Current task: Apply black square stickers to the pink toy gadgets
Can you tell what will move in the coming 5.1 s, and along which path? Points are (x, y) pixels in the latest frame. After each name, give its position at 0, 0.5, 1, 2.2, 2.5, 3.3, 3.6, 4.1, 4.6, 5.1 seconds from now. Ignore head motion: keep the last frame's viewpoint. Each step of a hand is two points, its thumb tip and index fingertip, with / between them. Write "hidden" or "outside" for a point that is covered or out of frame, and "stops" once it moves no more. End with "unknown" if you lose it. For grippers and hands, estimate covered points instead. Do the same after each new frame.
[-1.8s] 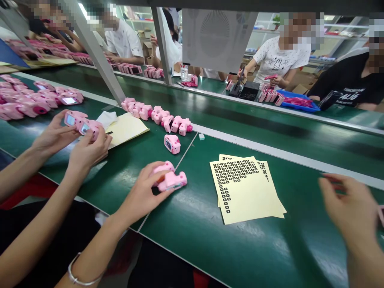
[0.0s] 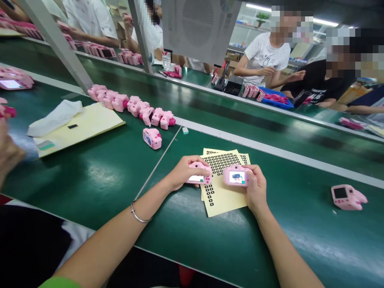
pink toy camera: (199, 174) (198, 174) (198, 173) (198, 173) (197, 172) (196, 173) (195, 173) (199, 175) (199, 182) (200, 183)
pink toy camera: (236, 176) (237, 177) (236, 177) (236, 177) (237, 176) (234, 166) stops
left hand: (211, 174)/(208, 168) (210, 172)/(208, 167) (211, 172)/(207, 168) (211, 172)/(208, 167) (211, 171)/(207, 167) (199, 151)/(208, 165) (200, 151)/(208, 166) (199, 150)/(211, 166) (206, 156)/(216, 174) (206, 161)/(216, 177)
right hand: (247, 169)/(244, 169) (246, 170)/(243, 171) (246, 170)/(243, 171) (246, 170)/(243, 171) (247, 170)/(244, 170) (212, 184)/(214, 185) (211, 182)/(215, 186) (222, 176)/(222, 179) (213, 175)/(213, 178) (210, 177)/(215, 181)

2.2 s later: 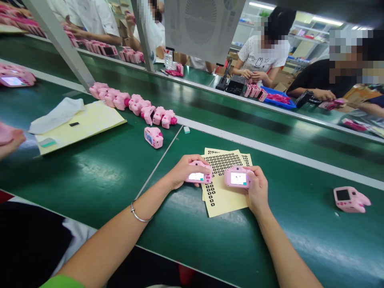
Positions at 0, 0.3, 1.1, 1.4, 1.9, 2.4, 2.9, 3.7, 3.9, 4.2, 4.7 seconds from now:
pink toy camera: (199, 173) (199, 172) (197, 173) (197, 173) (200, 175) (201, 182) (202, 183) (212, 187) (222, 192) (314, 181) (324, 194)
pink toy camera: (238, 178) (238, 177) (236, 166) (236, 166) (236, 166) (236, 166) (236, 166) (236, 166) (236, 166) (237, 166) (228, 161)
left hand: (212, 172)/(209, 167) (212, 171)/(208, 167) (201, 151)/(209, 165) (201, 151)/(209, 166) (201, 150)/(213, 166) (207, 156)/(217, 174) (208, 161)/(217, 177) (216, 177)/(213, 177) (224, 182)/(221, 180) (241, 176)/(238, 155) (239, 165)/(234, 154)
right hand: (248, 171)/(244, 171) (248, 170)/(245, 170) (213, 183)/(215, 185) (212, 182)/(215, 186) (223, 176)/(224, 179) (214, 175)/(214, 178) (212, 177)/(216, 181) (219, 181)/(218, 177) (231, 188)/(227, 185) (318, 188)/(322, 186) unknown

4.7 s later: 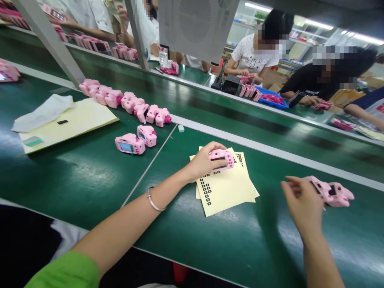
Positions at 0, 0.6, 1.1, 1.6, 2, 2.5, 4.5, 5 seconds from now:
pink toy camera: (221, 160) (206, 165) (207, 169) (207, 171) (206, 171) (211, 176) hidden (311, 185)
pink toy camera: (130, 144) (130, 144) (130, 144) (130, 144) (130, 144) (130, 144) (125, 148) (138, 177)
left hand: (231, 163)/(227, 153) (216, 168)/(212, 157) (201, 150)/(214, 160) (205, 155)/(215, 161) (205, 156)/(215, 162) (219, 171)/(220, 168) (136, 156)/(131, 138) (151, 180)/(147, 170)

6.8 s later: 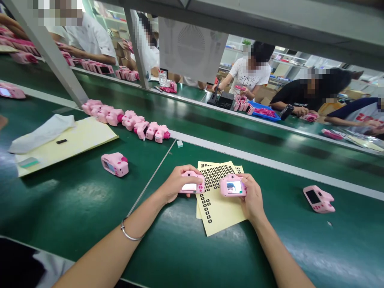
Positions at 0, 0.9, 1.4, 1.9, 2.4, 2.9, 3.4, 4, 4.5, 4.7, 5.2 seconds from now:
pink toy camera: (191, 183) (191, 184) (191, 184) (189, 180) (191, 185) (192, 186) (196, 195) (196, 195) (199, 194) (203, 195) (202, 192)
pink toy camera: (233, 186) (232, 187) (233, 187) (226, 179) stops
left hand: (204, 180)/(201, 176) (204, 181)/(201, 177) (204, 181)/(201, 178) (194, 162)/(199, 171) (191, 161)/(202, 176) (190, 160)/(202, 178) (197, 167)/(209, 187) (198, 168)/(210, 188) (200, 173)/(212, 186) (213, 187)/(213, 179) (207, 181)/(210, 178)
right hand: (241, 178)/(236, 177) (241, 179)/(237, 179) (241, 179)/(237, 179) (236, 182)/(235, 176) (210, 200)/(210, 203) (212, 200)/(213, 204) (207, 191)/(207, 195) (208, 191)/(207, 195) (204, 191)/(215, 192) (209, 190)/(210, 188) (210, 189)/(210, 184)

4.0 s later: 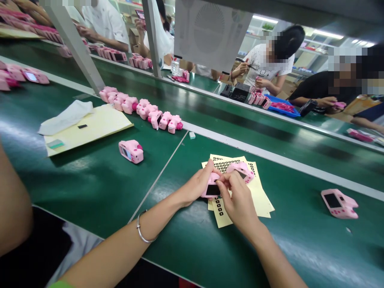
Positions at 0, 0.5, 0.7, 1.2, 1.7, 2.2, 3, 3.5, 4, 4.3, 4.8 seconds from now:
pink toy camera: (212, 186) (215, 184) (219, 186) (218, 183) (218, 185) (267, 174) (326, 196) stops
pink toy camera: (241, 172) (241, 172) (241, 172) (241, 172) (241, 172) (241, 172) (224, 169) (222, 174) (226, 185) stops
left hand: (214, 158)/(223, 180) (216, 164)/(226, 178) (229, 179)/(228, 172) (222, 172)/(224, 170) (220, 174)/(224, 174) (227, 170)/(231, 160) (233, 174)/(228, 157) (222, 160)/(229, 164) (228, 167)/(236, 174) stops
right hand: (222, 183)/(220, 186) (218, 182)/(228, 184) (223, 182)/(223, 180) (225, 181)/(223, 176) (226, 183)/(223, 179) (276, 179)/(274, 176) (227, 198)/(225, 197) (226, 197)/(226, 198) (232, 180)/(230, 180) stops

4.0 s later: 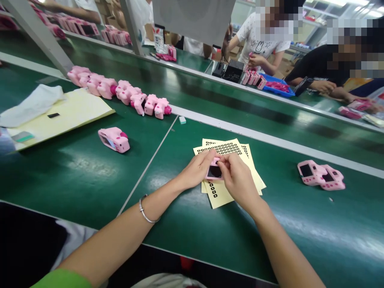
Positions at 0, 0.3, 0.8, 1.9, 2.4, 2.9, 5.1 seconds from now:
pink toy camera: (215, 169) (215, 169) (215, 170) (216, 169) (218, 169) (212, 170) (348, 168)
pink toy camera: (114, 139) (114, 139) (114, 139) (114, 139) (114, 139) (114, 139) (151, 143)
left hand: (217, 150)/(226, 158) (217, 151)/(226, 159) (218, 152)/(225, 159) (223, 162)/(229, 159) (220, 159)/(226, 160) (221, 167)/(224, 162) (165, 150)/(158, 128)
right hand: (222, 163)/(220, 164) (223, 164)/(221, 165) (223, 163)/(222, 164) (226, 164)/(228, 161) (226, 163)/(227, 161) (222, 166)/(223, 165) (297, 151)/(287, 147)

